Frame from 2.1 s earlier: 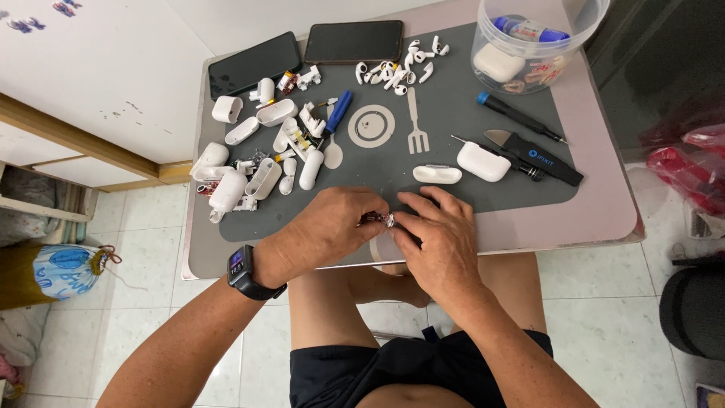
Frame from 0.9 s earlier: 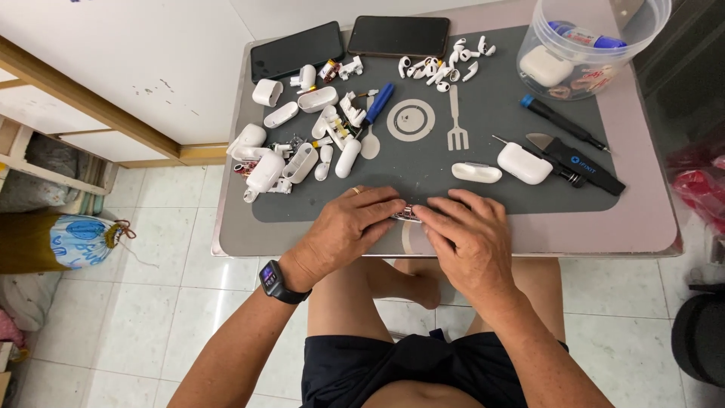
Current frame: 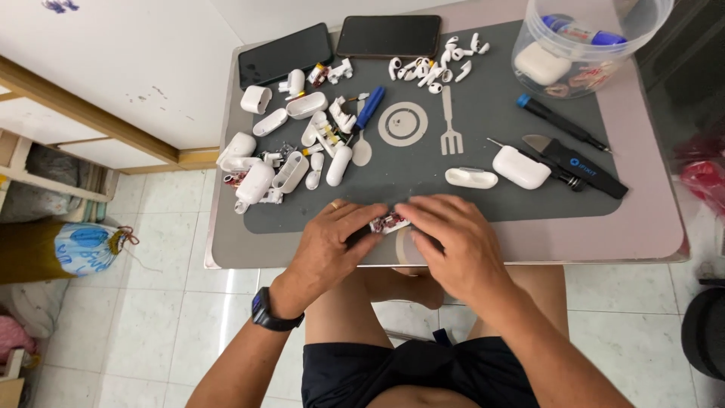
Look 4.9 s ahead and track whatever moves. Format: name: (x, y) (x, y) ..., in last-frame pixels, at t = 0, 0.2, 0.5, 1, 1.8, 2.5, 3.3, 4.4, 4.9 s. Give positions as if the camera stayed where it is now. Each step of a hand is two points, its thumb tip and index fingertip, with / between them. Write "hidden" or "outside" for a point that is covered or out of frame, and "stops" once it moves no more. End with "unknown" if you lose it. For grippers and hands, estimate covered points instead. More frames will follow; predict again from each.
white earbud case insert with red circuit board: (389, 222) (387, 224) (389, 219) (388, 208) (401, 211) (404, 214) (403, 204) (402, 204) (408, 200)
left hand: (381, 237)/(390, 209) (381, 234)/(388, 216) (380, 226)/(388, 208) (385, 220)/(385, 191) (397, 220)/(398, 190) (400, 222)/(400, 191) (398, 215)/(399, 185) (395, 215)/(399, 193) (400, 215)/(407, 201)
right hand: (415, 229)/(400, 205) (409, 223)/(393, 213) (405, 215)/(391, 201) (406, 204)/(391, 188) (410, 216)/(405, 190) (414, 212)/(407, 193) (417, 204)/(406, 187) (421, 203)/(411, 188) (525, 189)/(529, 172)

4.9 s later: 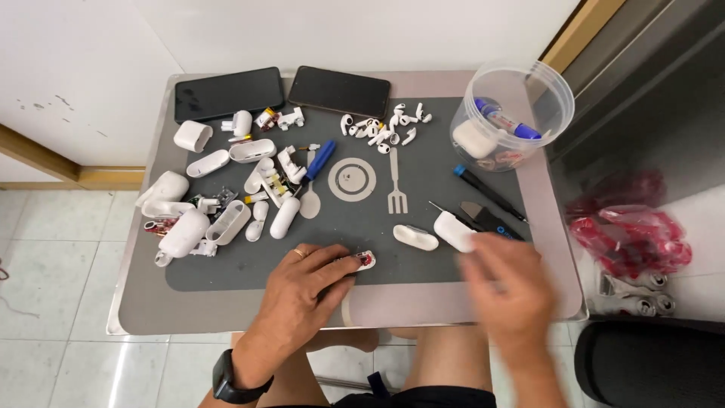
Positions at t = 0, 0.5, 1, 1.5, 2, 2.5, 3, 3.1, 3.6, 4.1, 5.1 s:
black screwdriver with blue cap: (489, 193) (489, 193) (480, 164) (425, 164) (418, 173) (422, 171) (419, 170) (418, 170) (417, 171) (444, 243) (439, 256)
right hand: (468, 255)/(472, 242) (514, 214)/(510, 194) (485, 174)/(470, 127) (420, 164)/(447, 109) (417, 174)/(439, 115) (419, 170)/(445, 115) (417, 170)/(441, 115) (416, 170)/(440, 115) (414, 168)/(439, 116) (451, 231)/(494, 193) (443, 245)/(487, 211)

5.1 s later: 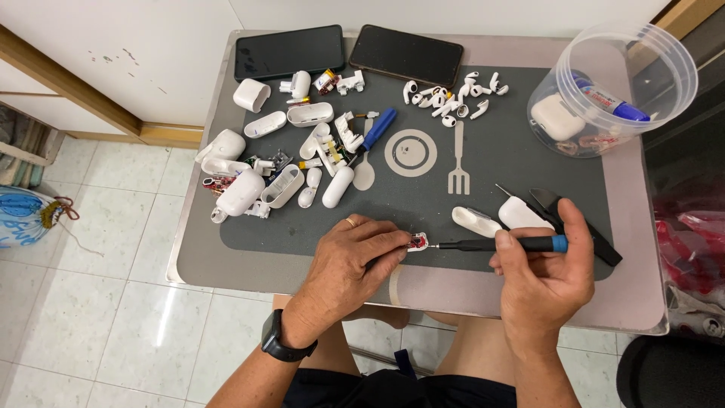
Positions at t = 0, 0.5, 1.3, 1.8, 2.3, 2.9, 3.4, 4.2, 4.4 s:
black screwdriver with blue cap: (498, 245) (499, 246) (499, 249) (500, 251) (492, 252) (469, 246) (459, 246) (472, 269) (531, 287)
left hand: (405, 250)/(411, 236) (406, 250)/(412, 236) (406, 255)/(413, 233) (414, 256)/(425, 242) (406, 251)/(421, 237) (405, 255)/(419, 239) (404, 253)/(418, 240) (422, 249)/(430, 245) (422, 247)/(427, 245)
right hand: (505, 234)/(563, 201) (505, 237)/(561, 206) (509, 241)/(553, 217) (511, 240)/(553, 219) (495, 239)/(530, 222) (456, 238)/(466, 219) (442, 238)/(453, 220) (466, 269)/(472, 245) (520, 289)/(545, 278)

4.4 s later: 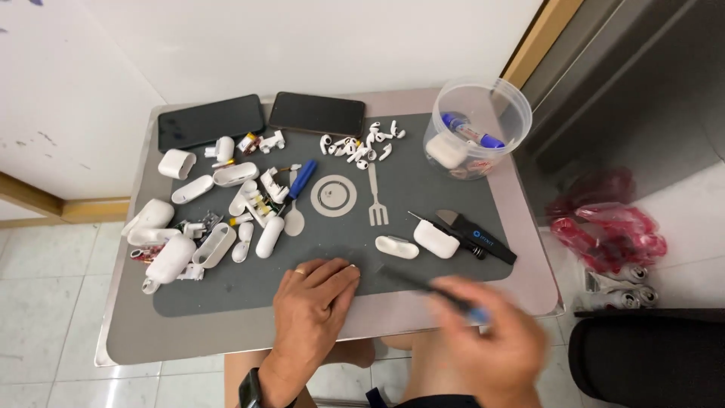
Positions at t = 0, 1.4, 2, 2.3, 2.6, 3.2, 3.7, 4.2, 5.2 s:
white earbud case insert with red circuit board: (352, 267) (350, 277) (352, 276) (352, 276) (353, 277) (354, 275) (350, 279) (349, 274) (340, 277)
black screwdriver with blue cap: (436, 292) (450, 192) stops
black precision screwdriver with silver rings: (460, 240) (473, 280) (401, 279) (401, 279) (401, 279) (387, 274) (395, 274) (401, 274) (402, 283)
right hand: (433, 297)/(448, 283) (479, 289)/(478, 259) (407, 273)/(416, 253) (407, 274)/(416, 251) (407, 273)/(415, 254) (395, 269)/(391, 247) (404, 268)/(409, 245) (409, 268)/(415, 242) (410, 273)/(418, 248)

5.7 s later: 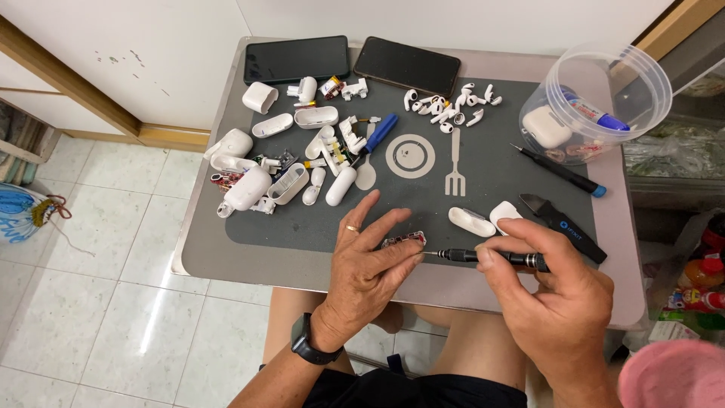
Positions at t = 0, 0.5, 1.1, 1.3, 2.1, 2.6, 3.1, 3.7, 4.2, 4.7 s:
black precision screwdriver with silver rings: (485, 257) (483, 258) (480, 259) (477, 259) (478, 255) (474, 251) (467, 246) (463, 245) (456, 245) (447, 236)
left hand: (419, 254)/(421, 245) (419, 252)/(419, 244) (418, 253)/(419, 245) (420, 252)/(419, 247) (419, 252)/(420, 244) (421, 253)/(417, 229) stops
right hand: (488, 250)/(505, 222) (486, 251)/(501, 226) (484, 251)/(501, 227) (478, 252)/(490, 223) (471, 251)/(490, 221) (474, 242)/(484, 218) (464, 240)/(468, 216) (457, 240)/(459, 218) (450, 242)/(452, 217) (431, 249)/(432, 202)

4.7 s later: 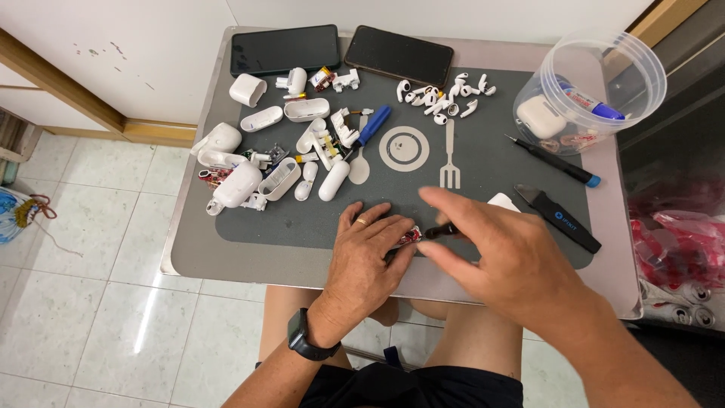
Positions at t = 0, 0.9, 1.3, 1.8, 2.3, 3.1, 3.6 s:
black precision screwdriver with silver rings: (443, 230) (440, 230) (439, 228) (441, 227) (442, 225) (440, 224) (442, 213)
left hand: (414, 243)/(412, 224) (400, 260)/(401, 236) (405, 261)/(399, 236) (409, 261)/(400, 236) (412, 263)/(399, 238) (411, 261)/(402, 237) (412, 258)/(405, 235)
right hand: (427, 243)/(428, 196) (428, 237)/(420, 205) (417, 229)/(425, 204) (415, 223)/(424, 200) (418, 220)/(426, 199) (428, 228)/(424, 209) (425, 218)/(440, 209)

